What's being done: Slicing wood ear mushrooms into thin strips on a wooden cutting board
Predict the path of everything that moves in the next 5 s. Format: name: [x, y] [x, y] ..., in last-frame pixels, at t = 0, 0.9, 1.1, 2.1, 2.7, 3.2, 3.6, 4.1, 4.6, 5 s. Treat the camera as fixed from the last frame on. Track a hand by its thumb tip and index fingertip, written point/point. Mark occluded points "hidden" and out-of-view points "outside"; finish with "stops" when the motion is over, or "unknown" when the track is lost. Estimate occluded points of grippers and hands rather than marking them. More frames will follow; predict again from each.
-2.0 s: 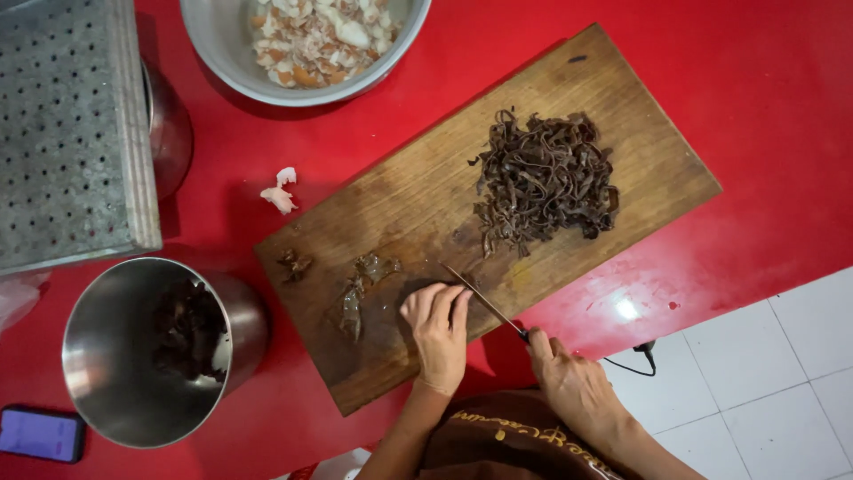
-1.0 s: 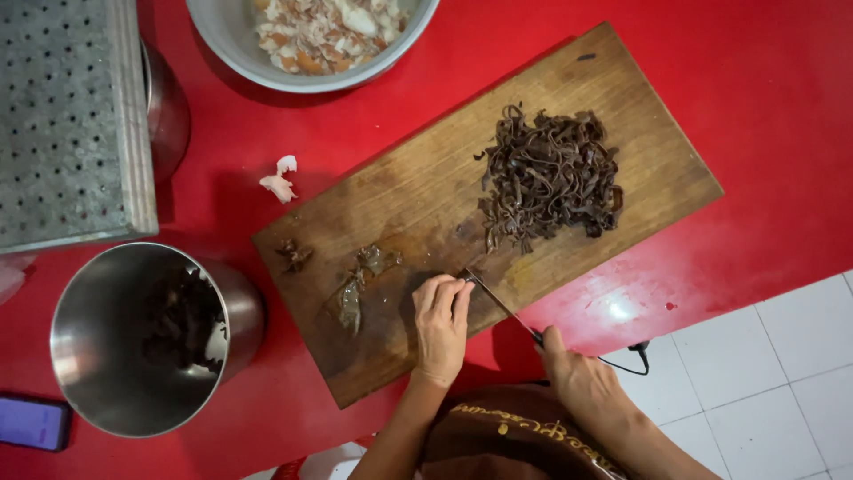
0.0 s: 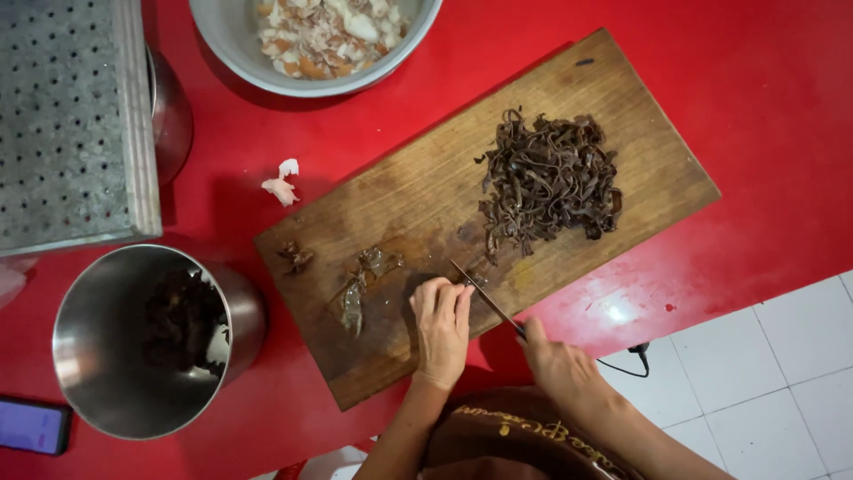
black-handled knife: [498, 309] [491, 308] [492, 308] [496, 321] [495, 327] [487, 321] [492, 327] [495, 330] [491, 333] [496, 337]
rolled wood ear mushroom bundle: [462, 281] [457, 282] [457, 284] [456, 290] [451, 292] [455, 295] [450, 293] [451, 297] [446, 299] [445, 304]
left hand: [472, 293]/[465, 292] [464, 293]/[464, 294] [468, 294]/[463, 291] [464, 298]/[461, 298] [455, 300]/[456, 299] [461, 302]/[456, 302] [456, 304]/[454, 303] [456, 304]/[449, 309] [446, 308]/[448, 311] [438, 313]/[445, 305]
right hand: [520, 349]/[524, 342] [511, 348]/[527, 350] [512, 349]/[523, 351] [517, 355]/[532, 359] [516, 367]/[536, 369] [508, 354]/[524, 358] [517, 370]/[534, 367] stops

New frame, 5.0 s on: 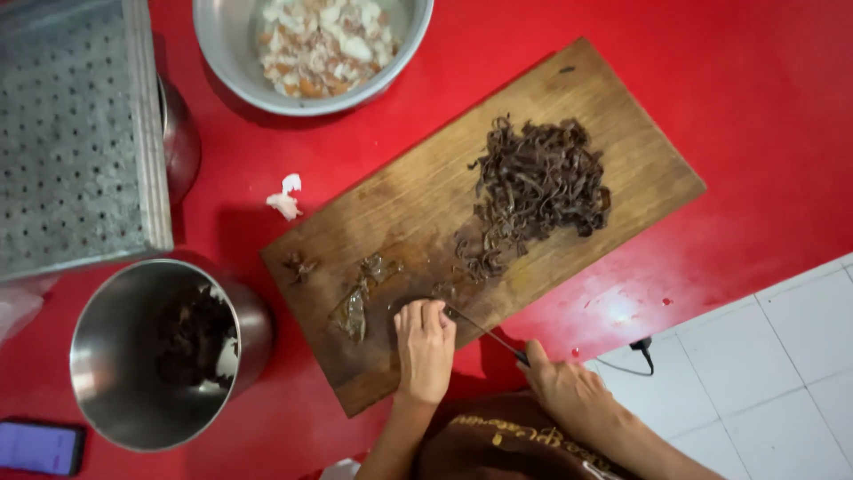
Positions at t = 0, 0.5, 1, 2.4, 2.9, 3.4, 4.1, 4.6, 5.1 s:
black-handled knife: [496, 337] [525, 251] [600, 196] [574, 216] [525, 269] [496, 279] [480, 273] [483, 267] [484, 250]
large wood ear mushroom piece: [350, 313] [350, 313] [350, 313] [350, 313] [350, 307] [403, 282] stops
small wood ear mushroom piece: [378, 268] [378, 268] [378, 268] [378, 268] [378, 268] [378, 268] [329, 246] [381, 256] [381, 256]
left hand: [437, 315]/[443, 306] [469, 220]/[471, 200] [543, 190]/[529, 126] [340, 316]/[324, 299] [361, 310]/[347, 311] [405, 284]/[383, 274] [339, 260]/[330, 274] [356, 296]/[353, 292] [372, 261]/[357, 238]
right hand: [518, 368]/[534, 366] [543, 280]/[561, 272] [611, 238]/[629, 243] [590, 251]/[610, 246] [549, 303]/[563, 300] [520, 313]/[540, 313] [502, 300]/[521, 294] [501, 293]/[518, 282] [500, 276]/[517, 271]

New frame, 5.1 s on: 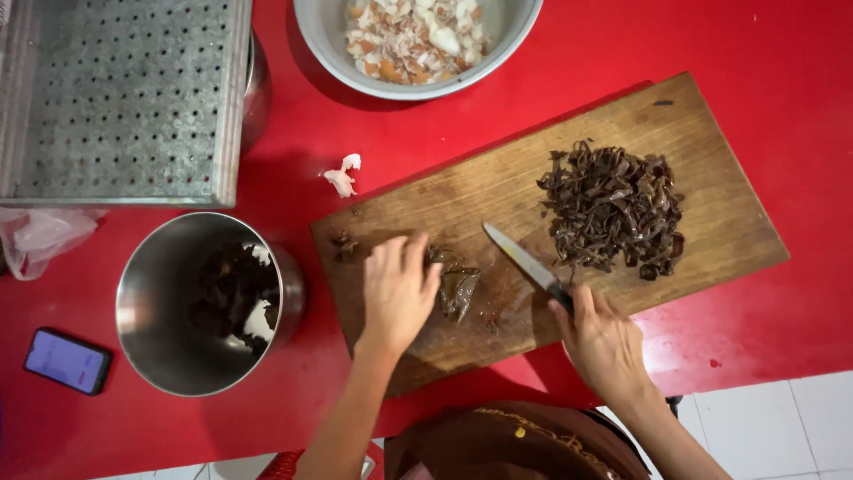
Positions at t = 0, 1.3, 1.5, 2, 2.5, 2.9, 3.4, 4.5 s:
large wood ear mushroom piece: [457, 291] [490, 291] [494, 297] [491, 289] [490, 295] [487, 291] [494, 286] [503, 289]
left hand: [430, 265]/[420, 238] [482, 293]/[474, 277] [489, 302]/[484, 271] [485, 293]/[478, 281] [482, 294]/[477, 280] [478, 284]/[473, 288] [499, 286]/[484, 278] [497, 288]/[488, 286]
right hand: [555, 307]/[573, 305] [502, 284]/[500, 278] [502, 283]/[498, 280] [491, 301]/[504, 288] [492, 294]/[495, 280] [490, 308]/[504, 288] [515, 283]/[508, 302] [512, 290]/[523, 292]

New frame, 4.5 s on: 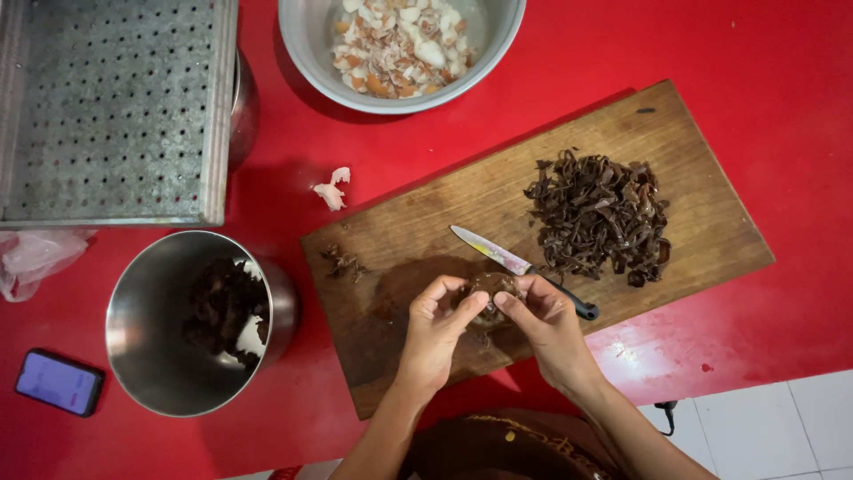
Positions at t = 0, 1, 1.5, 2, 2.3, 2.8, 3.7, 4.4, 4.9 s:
large wood ear mushroom piece: [489, 296] [488, 306] [495, 302] [481, 302] [493, 308] [500, 305] [495, 311] stops
left hand: [484, 295]/[475, 293] [486, 311]/[484, 295] [485, 315]/[489, 296] [491, 323]/[485, 294] [490, 320]/[496, 300] [489, 314]/[495, 299] [490, 324]/[494, 323] [486, 306]/[475, 318] [483, 311]/[484, 300]
right hand: [498, 297]/[509, 298] [500, 302]/[500, 285] [498, 305]/[510, 299] [498, 329]/[492, 302] [500, 318]/[499, 284] [501, 311]/[505, 298] [500, 320]/[497, 299] [491, 335]/[491, 302] [508, 311]/[504, 301]

